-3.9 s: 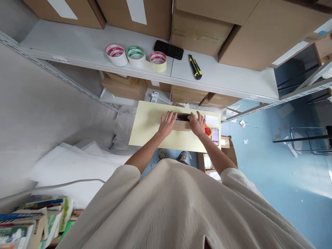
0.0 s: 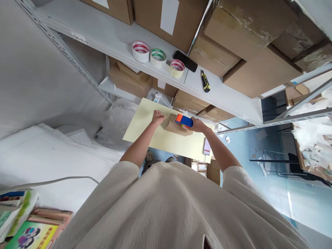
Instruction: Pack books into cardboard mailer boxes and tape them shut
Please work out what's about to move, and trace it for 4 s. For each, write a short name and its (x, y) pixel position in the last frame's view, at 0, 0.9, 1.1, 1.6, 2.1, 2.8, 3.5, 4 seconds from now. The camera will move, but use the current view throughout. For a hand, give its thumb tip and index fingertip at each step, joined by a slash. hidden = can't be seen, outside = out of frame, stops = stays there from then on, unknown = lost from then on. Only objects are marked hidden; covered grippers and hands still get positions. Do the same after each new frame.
blue and orange tape dispenser: (185, 121) (180, 120) (180, 120) (181, 121) (180, 121) (181, 120) (193, 124) (215, 134)
right hand: (186, 129)/(190, 122) (187, 128)/(188, 122) (187, 129)/(188, 122) (187, 129)/(188, 122) (186, 129)/(187, 123) (187, 129)/(187, 122) (194, 134)/(194, 127) (215, 140)/(216, 134)

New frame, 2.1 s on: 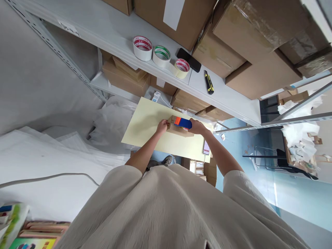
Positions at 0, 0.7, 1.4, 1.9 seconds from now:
blue and orange tape dispenser: (183, 123) (182, 123) (191, 126) (211, 135)
left hand: (168, 125)/(169, 121) (173, 130)/(173, 117) stops
right hand: (188, 130)/(189, 124) (189, 131)/(188, 124) (196, 135)/(196, 128) (215, 141)/(216, 135)

